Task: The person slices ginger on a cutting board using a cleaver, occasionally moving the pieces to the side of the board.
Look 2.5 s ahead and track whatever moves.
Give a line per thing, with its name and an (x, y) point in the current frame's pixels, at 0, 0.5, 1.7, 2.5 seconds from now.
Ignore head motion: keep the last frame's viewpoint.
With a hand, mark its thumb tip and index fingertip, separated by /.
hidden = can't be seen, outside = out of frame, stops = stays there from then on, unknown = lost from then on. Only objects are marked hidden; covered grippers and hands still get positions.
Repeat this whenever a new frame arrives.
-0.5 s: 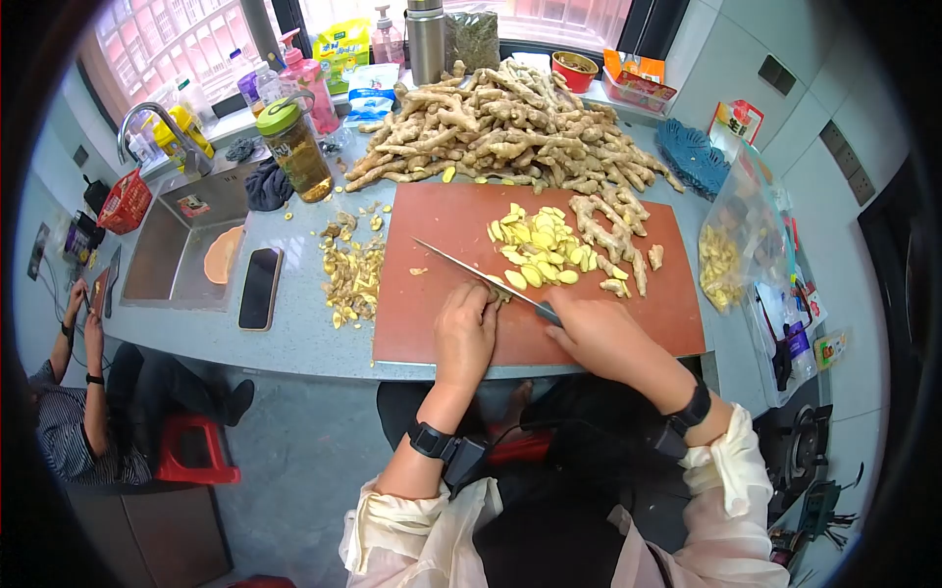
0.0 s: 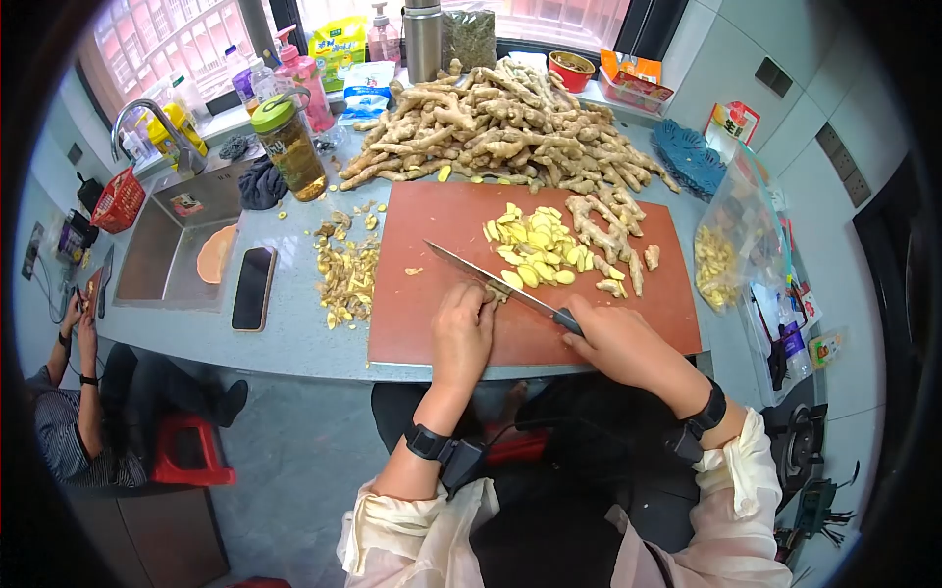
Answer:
steel cleaver with dark handle: (502, 284) (511, 266) (600, 236) (591, 233)
left hand: (491, 304)/(486, 299) (492, 302)/(487, 299) (514, 290)/(495, 275) (488, 293)/(474, 294)
right hand: (565, 337)/(574, 321) (560, 319)/(566, 298) (598, 299)/(587, 294) (592, 303)/(583, 288)

